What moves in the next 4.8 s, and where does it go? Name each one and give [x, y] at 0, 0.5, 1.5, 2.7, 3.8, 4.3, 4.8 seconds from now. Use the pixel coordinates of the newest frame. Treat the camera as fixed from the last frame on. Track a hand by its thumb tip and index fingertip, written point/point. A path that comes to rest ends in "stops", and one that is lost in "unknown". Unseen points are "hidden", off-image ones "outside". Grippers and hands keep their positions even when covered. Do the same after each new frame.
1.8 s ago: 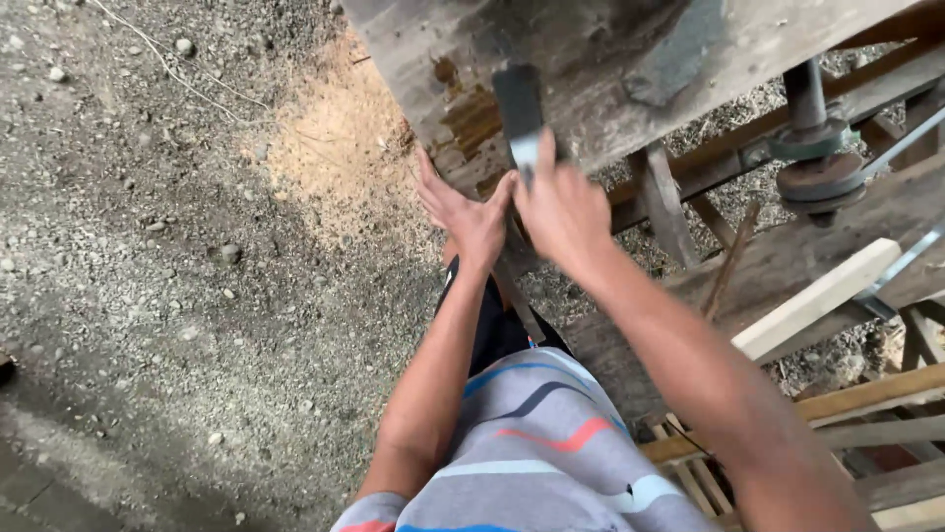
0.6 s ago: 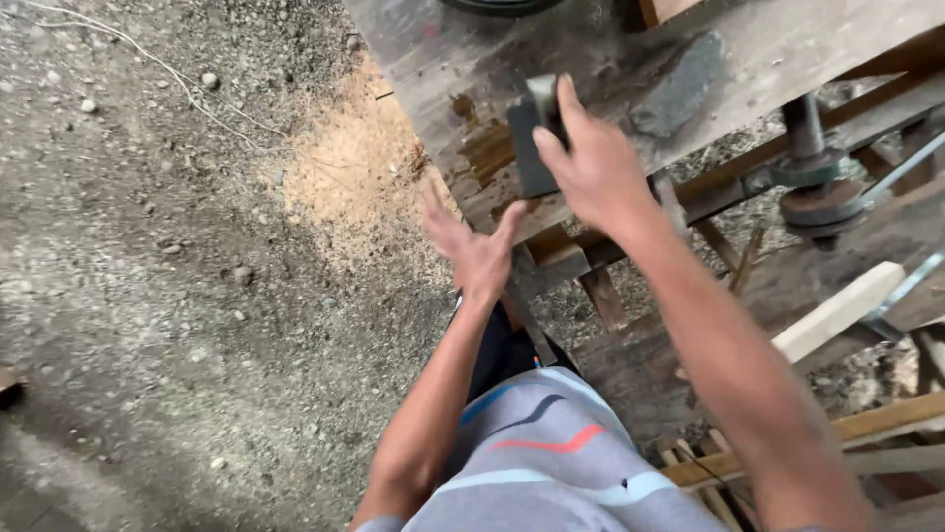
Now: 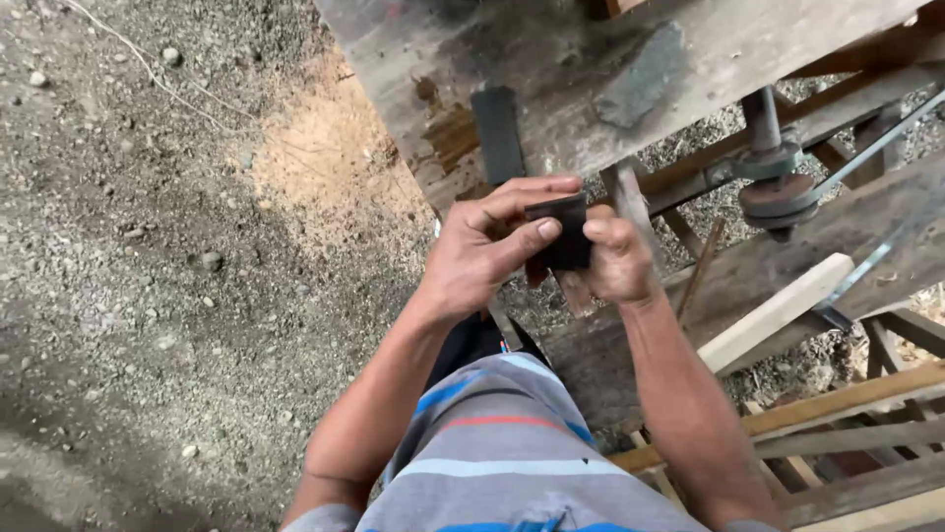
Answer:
flat steel plane blade: [560, 233] [560, 240] [505, 156] [496, 165] [494, 103] [499, 169] [489, 123]
left hand: [560, 232]/[571, 206] [552, 228]/[572, 193] [494, 190]/[416, 158] [493, 190]/[412, 161] [493, 184]/[407, 160] [494, 184]/[407, 161] [493, 192]/[409, 157]
right hand: [589, 212]/[539, 229] [586, 236]/[539, 253] [495, 179]/[527, 135] [485, 181]/[515, 138] [486, 123]/[520, 76] [492, 193]/[513, 162] [484, 159]/[513, 110]

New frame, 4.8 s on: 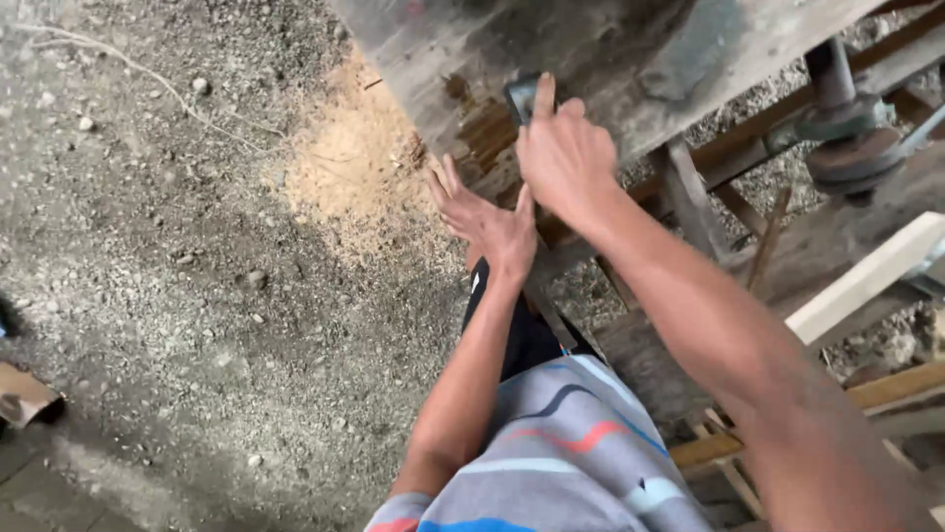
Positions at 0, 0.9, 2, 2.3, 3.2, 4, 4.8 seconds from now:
flat steel plane blade: [527, 111] [531, 128] [536, 116] [537, 128] [662, 268] [647, 281] [547, 153]
left hand: [535, 184]/[445, 159] [531, 177]/[445, 156] [537, 177]/[445, 156] [531, 178]/[444, 152] [653, 259]/[665, 212] [636, 278]/[661, 224] [542, 218]/[538, 170]
right hand: [524, 151]/[552, 93] [525, 154]/[551, 102] [529, 146]/[554, 89] [530, 158]/[553, 100] [705, 273]/[623, 228] [677, 257]/[605, 244] [546, 186]/[563, 122]

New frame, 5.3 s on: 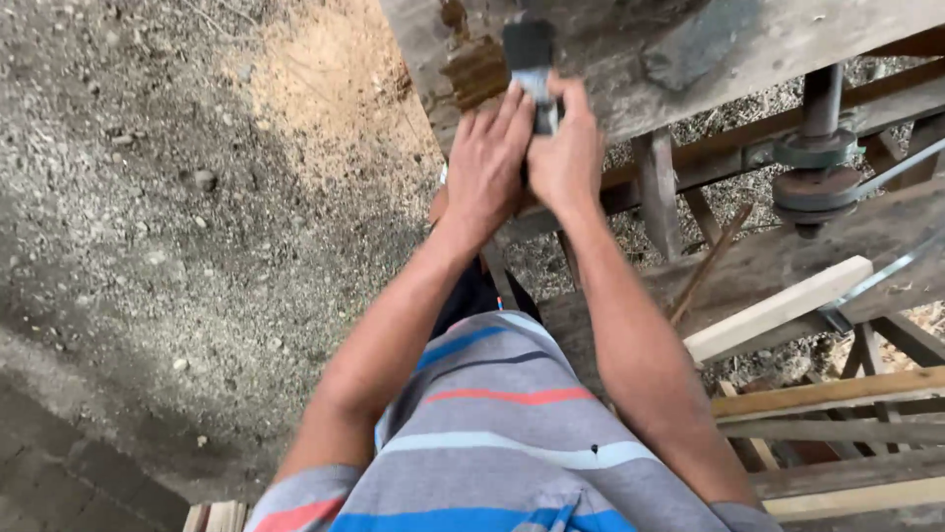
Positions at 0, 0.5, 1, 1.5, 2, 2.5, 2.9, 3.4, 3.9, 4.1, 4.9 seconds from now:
flat steel plane blade: [540, 106] [542, 103] [540, 121] [539, 127] [540, 128] [538, 126] [547, 74] [544, 86] [540, 96] [536, 131] [546, 92]
left hand: [513, 138]/[531, 105] [515, 139]/[534, 107] [515, 140]/[532, 107] [513, 145]/[532, 110] [513, 145]/[527, 113] [511, 146]/[525, 117] [516, 126]/[534, 100] [509, 123]/[530, 98] [505, 139]/[525, 108] [510, 148]/[528, 117] [518, 115]/[534, 82]
right hand: [520, 120]/[536, 100] [528, 122]/[549, 103] [521, 129]/[546, 101] [525, 127]/[543, 99] [536, 138]/[539, 100] [537, 147]/[533, 107] [538, 112]/[549, 72] [527, 107]/[550, 80] [525, 126]/[542, 97] [523, 138]/[544, 106] [527, 88]/[552, 70]

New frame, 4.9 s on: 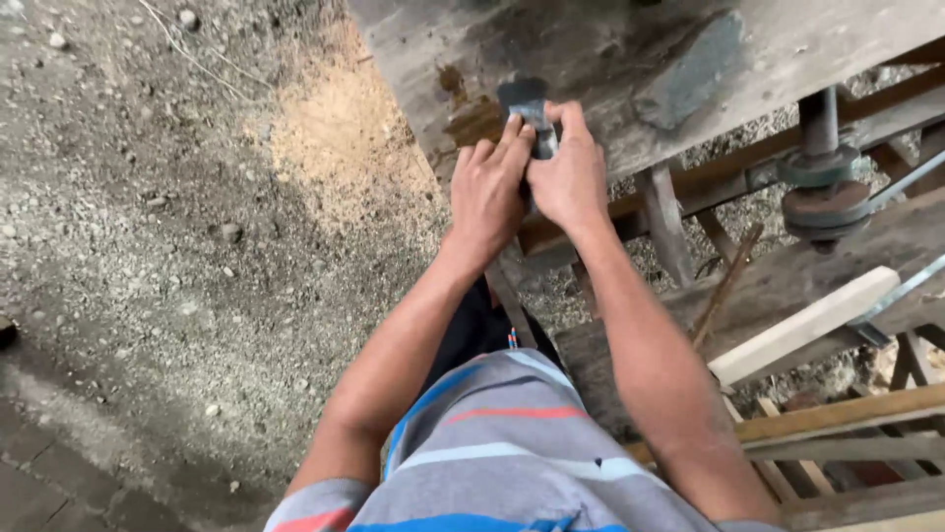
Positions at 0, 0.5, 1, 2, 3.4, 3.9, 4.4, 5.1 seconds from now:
flat steel plane blade: [540, 136] [536, 178] [536, 142] [601, 188] [742, 395] [696, 355] [656, 335] [529, 162]
left hand: [515, 158]/[528, 128] [510, 182]/[529, 157] [504, 174]/[524, 132] [572, 172]/[541, 110] [749, 389]/[791, 357] [670, 325]/[686, 295] [628, 293]/[644, 266] [532, 218]/[430, 184]
right hand: [521, 134]/[544, 115] [525, 170]/[542, 151] [532, 158]/[540, 126] [614, 157]/[612, 100] [764, 385]/[674, 377] [719, 341]/[643, 346] [681, 321]/[614, 330] [525, 189]/[545, 135]

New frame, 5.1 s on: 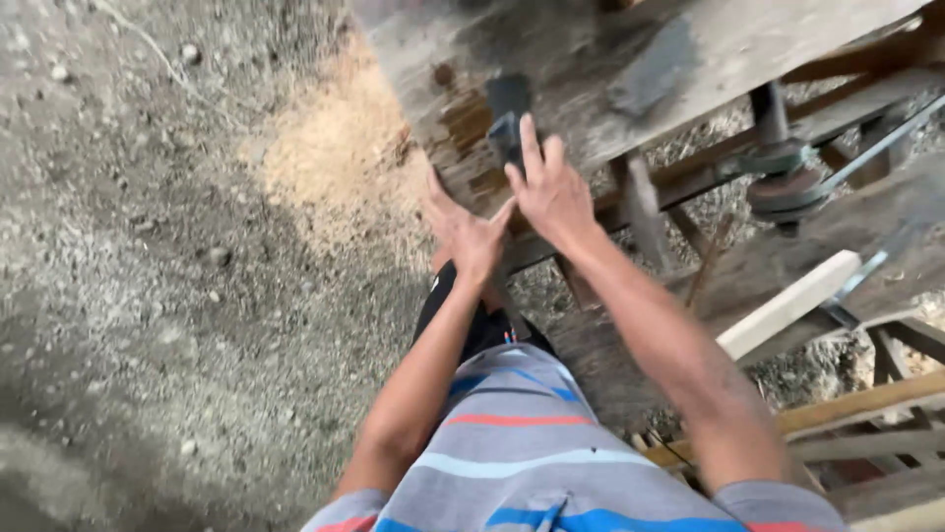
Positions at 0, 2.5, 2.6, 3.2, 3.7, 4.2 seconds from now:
flat steel plane blade: [511, 145] [518, 148] [517, 97] [515, 117] [507, 111] [518, 121]
right hand: [508, 171]/[524, 119] [510, 158]/[537, 121] [506, 137]/[534, 97] [513, 140]/[528, 130] [504, 137]/[524, 92] [503, 132]/[537, 84]

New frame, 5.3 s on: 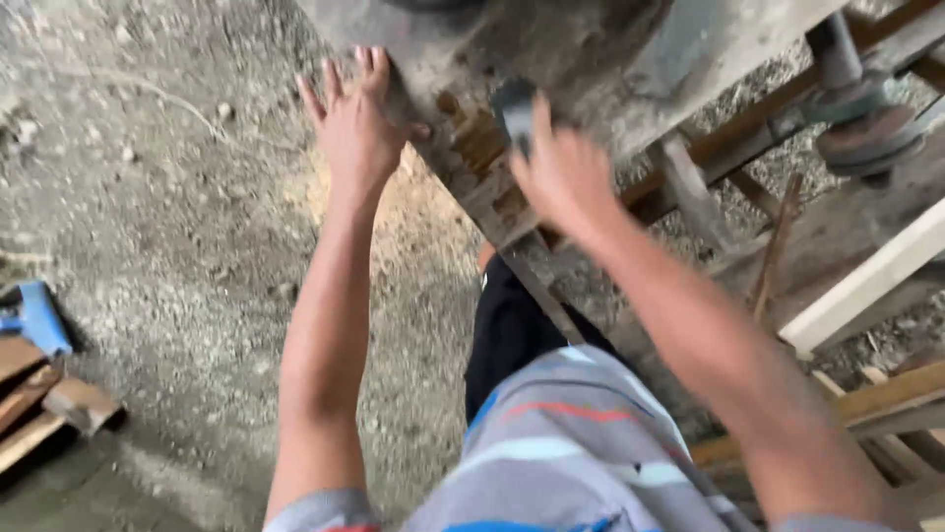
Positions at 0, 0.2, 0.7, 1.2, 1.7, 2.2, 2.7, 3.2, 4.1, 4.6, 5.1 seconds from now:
flat steel plane blade: [521, 133] [515, 137] [525, 164] [563, 102] [610, 185] [533, 167] [542, 219] [517, 161] [525, 172] [538, 220] [519, 144]
dark rectangular sharpening stone: [509, 109] [509, 109] [509, 109] [509, 109] [527, 188] [510, 190] stops
left hand: [425, 136]/[376, 54] [423, 135]/[373, 55] [421, 135]/[375, 54] [420, 133]/[373, 55] [561, 233]/[534, 172] [541, 218]/[448, 195] [539, 221]/[449, 212] [541, 230]/[452, 217] [541, 226]/[451, 213] [538, 225]/[449, 208] [535, 229]/[437, 219]
right hand: [520, 163]/[541, 111] [516, 161]/[536, 109] [521, 172]/[541, 118] [548, 118]/[580, 46] [584, 200]/[616, 152] [526, 192]/[549, 143] [536, 225]/[551, 175] [516, 199]/[536, 151] [517, 195]/[537, 145] [531, 234]/[550, 182] [513, 180]/[537, 117]

